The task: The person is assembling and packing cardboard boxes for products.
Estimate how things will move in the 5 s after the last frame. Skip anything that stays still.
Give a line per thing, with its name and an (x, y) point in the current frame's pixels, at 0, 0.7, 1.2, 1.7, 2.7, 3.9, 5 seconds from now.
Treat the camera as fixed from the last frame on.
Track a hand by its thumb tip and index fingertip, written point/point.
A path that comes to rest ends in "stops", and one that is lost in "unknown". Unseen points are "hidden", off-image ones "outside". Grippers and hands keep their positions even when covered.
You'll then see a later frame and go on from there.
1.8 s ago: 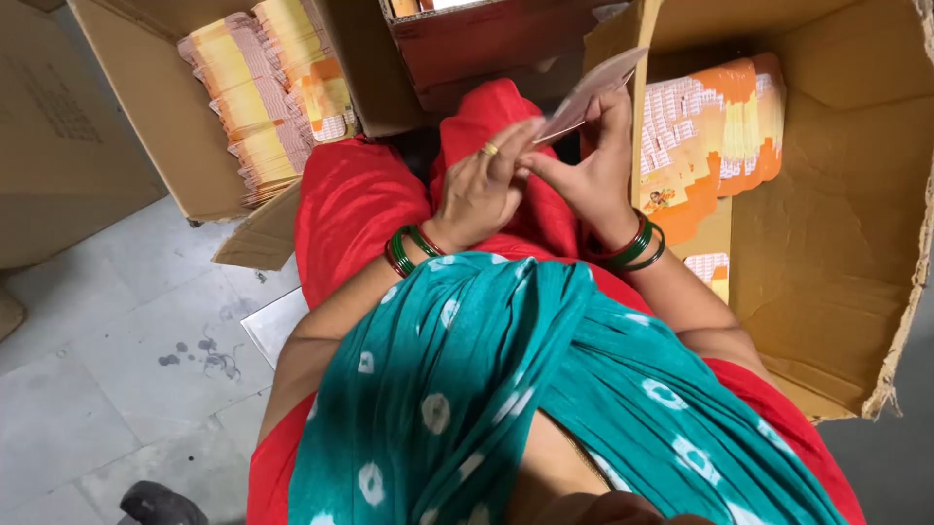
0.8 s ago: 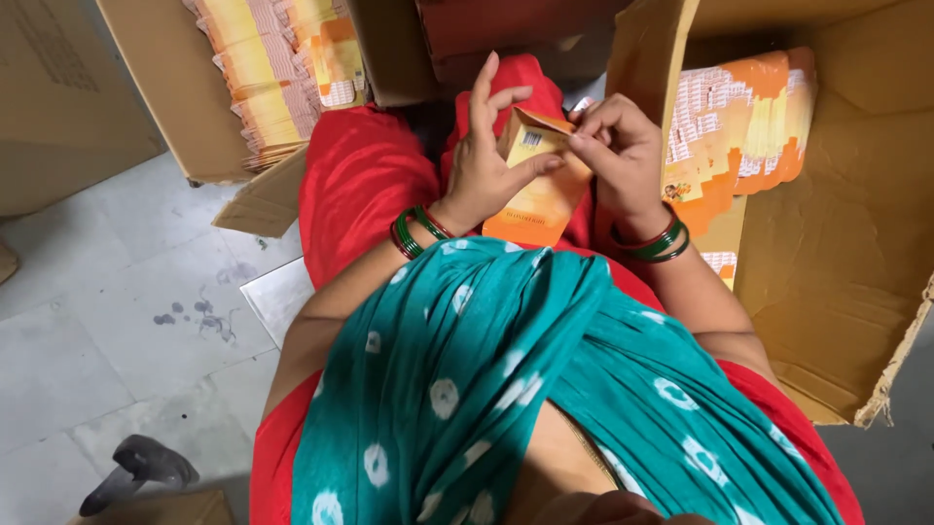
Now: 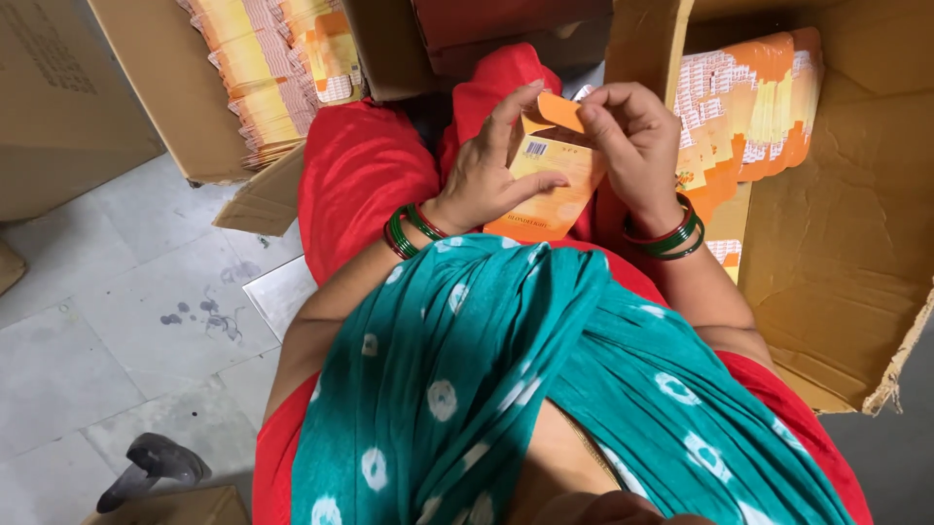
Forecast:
small orange and yellow carton: hidden hidden hidden (727, 148) (714, 140) (552, 107) (518, 164)
left hand: (562, 184)/(530, 86) (545, 159)/(520, 97) (544, 157)/(541, 91) (563, 165)/(566, 104) (553, 172)/(558, 116) (545, 149)/(481, 38) (521, 158)/(504, 90)
right hand: (589, 112)/(592, 105) (589, 161)/(587, 130) (819, 3)/(825, 34) (744, 149)/(787, 134) (746, 151)/(759, 147) (536, 122)/(628, 39) (567, 107)/(563, 113)

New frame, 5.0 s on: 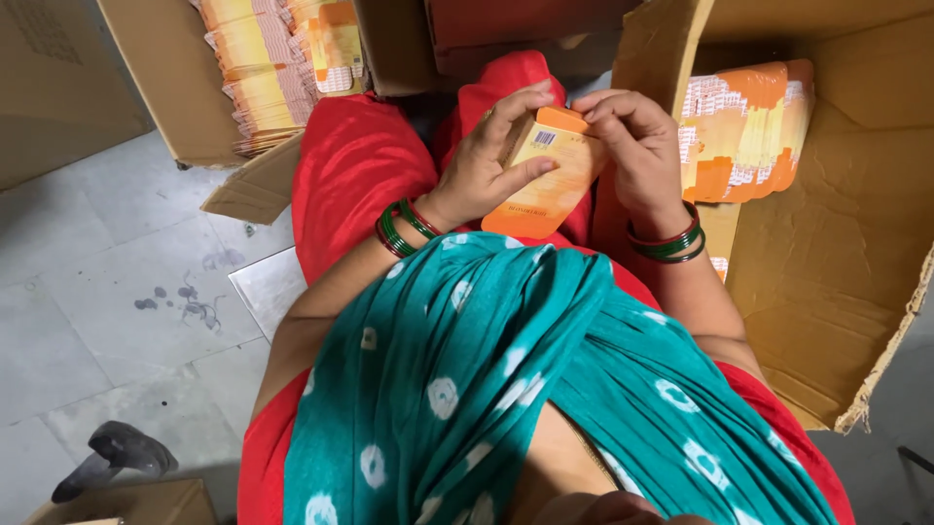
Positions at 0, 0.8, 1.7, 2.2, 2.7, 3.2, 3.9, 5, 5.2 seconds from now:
small orange and yellow carton: hidden hidden (722, 136) (701, 158) (725, 146) (609, 144) (557, 136) (549, 175) (550, 184)
left hand: (551, 167)/(541, 99) (539, 126)/(514, 57) (567, 142)/(571, 86) (567, 147)/(572, 92) (557, 140)/(559, 83) (558, 157)/(573, 98) (548, 153)/(495, 47) (557, 166)/(537, 83) (560, 173)/(525, 73)

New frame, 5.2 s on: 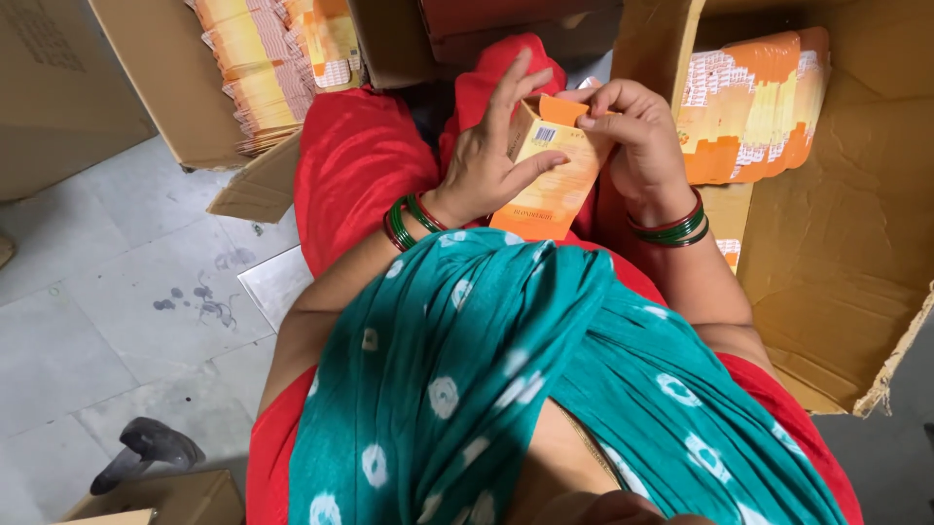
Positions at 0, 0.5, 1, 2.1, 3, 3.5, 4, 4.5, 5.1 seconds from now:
small orange and yellow carton: hidden hidden hidden (875, 108) (567, 80) (513, 164) (481, 209) (522, 205) (507, 199)
left hand: (561, 160)/(521, 60) (541, 134)/(523, 98) (542, 125)/(526, 68) (544, 132)/(544, 76) (549, 176)/(514, 88) (512, 172)/(488, 106) (449, 191)/(414, 149) (534, 206)/(490, 106) (503, 168)/(483, 144)
right hand: (587, 120)/(596, 116) (577, 156)/(565, 114) (796, 11)/(815, 9) (886, 143)/(916, 139) (565, 93)/(611, 51) (559, 116)/(548, 115) (533, 130)/(530, 119) (570, 140)/(566, 116) (544, 179)/(533, 152)

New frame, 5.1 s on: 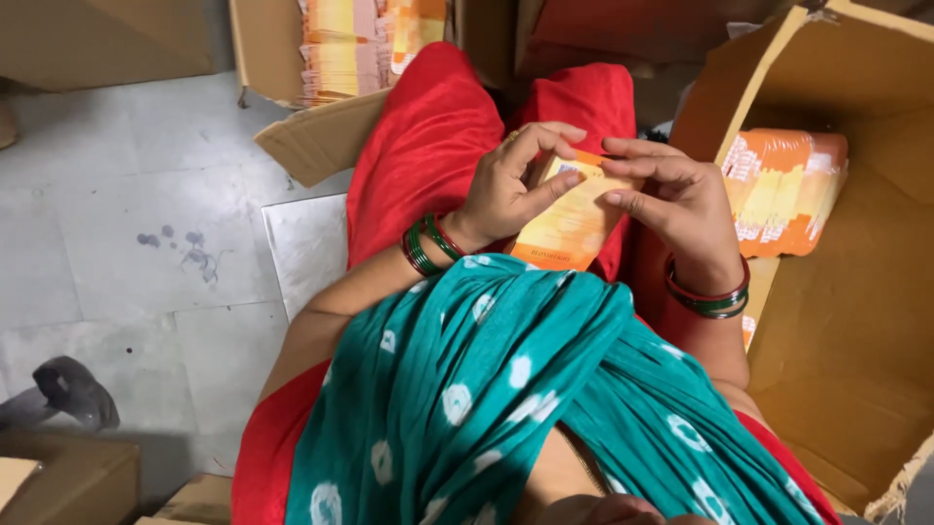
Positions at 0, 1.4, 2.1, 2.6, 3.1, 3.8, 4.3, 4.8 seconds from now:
small orange and yellow carton: (572, 211) (737, 100) (819, 57) outside outside hidden hidden hidden
large dark red cardboard box of assembled cartons: (628, 29) (628, 29) (628, 29) (628, 29) outside outside outside (628, 15)
left hand: (578, 181)/(564, 153) (575, 202)/(583, 165) (531, 171)/(532, 148) (545, 158)/(544, 125) (605, 20)/(607, 14) (563, 27)/(565, 19) (546, 37)/(548, 32) (583, 109)/(586, 60)
right hand: (612, 201)/(609, 173) (805, 131)/(861, 98) (819, 133)/outside outside outside (699, 51)/(719, 25) (685, 54)/(687, 50) unknown

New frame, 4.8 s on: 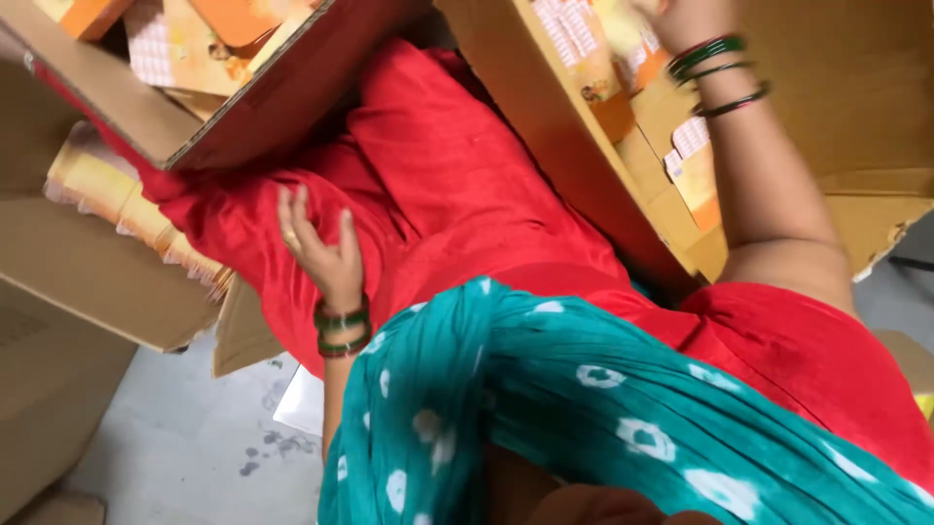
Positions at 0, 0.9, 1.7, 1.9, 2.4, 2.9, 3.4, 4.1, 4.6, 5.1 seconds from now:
small orange and yellow carton: hidden (329, 180) (365, 267) (379, 269) (372, 293) (366, 275) hidden hidden hidden hidden
small orange and yellow carton: hidden hidden hidden hidden hidden hidden (580, 75) (387, 203) (365, 202) (395, 272)
left hand: (341, 211)/(299, 189) (329, 241)/(330, 192) (365, 265)/(284, 246) (357, 257)/(334, 252) (359, 283)/(254, 263) (376, 287)/(307, 278) (391, 253)/(288, 245) (332, 293)/(358, 221) (386, 258)/(317, 233) (384, 252)/(343, 244)

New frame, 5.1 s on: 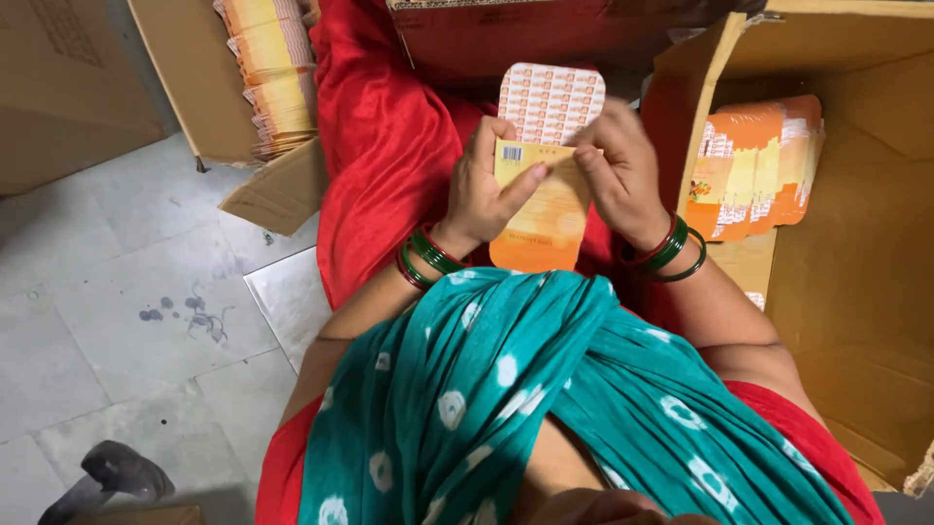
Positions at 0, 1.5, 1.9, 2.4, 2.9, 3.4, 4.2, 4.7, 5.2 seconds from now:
small orange and yellow carton: hidden hidden (737, 157) (595, 156) (566, 125) (549, 166) (549, 193) (554, 157) hidden
left hand: (541, 166)/(512, 136) (556, 157)/(513, 89) (557, 148)/(531, 87) (527, 167)/(524, 94) (533, 167)/(502, 101) (550, 189)/(494, 92) (553, 191)/(508, 108) (548, 187)/(518, 147) (572, 171)/(538, 105)
right hand: (574, 148)/(579, 145) (756, 103)/(778, 106) (752, 149)/(774, 142) (644, 167)/(657, 171) (555, 152)/(590, 86) (548, 169)/(588, 123) (577, 149)/(588, 132) (593, 165)/(602, 150) unknown

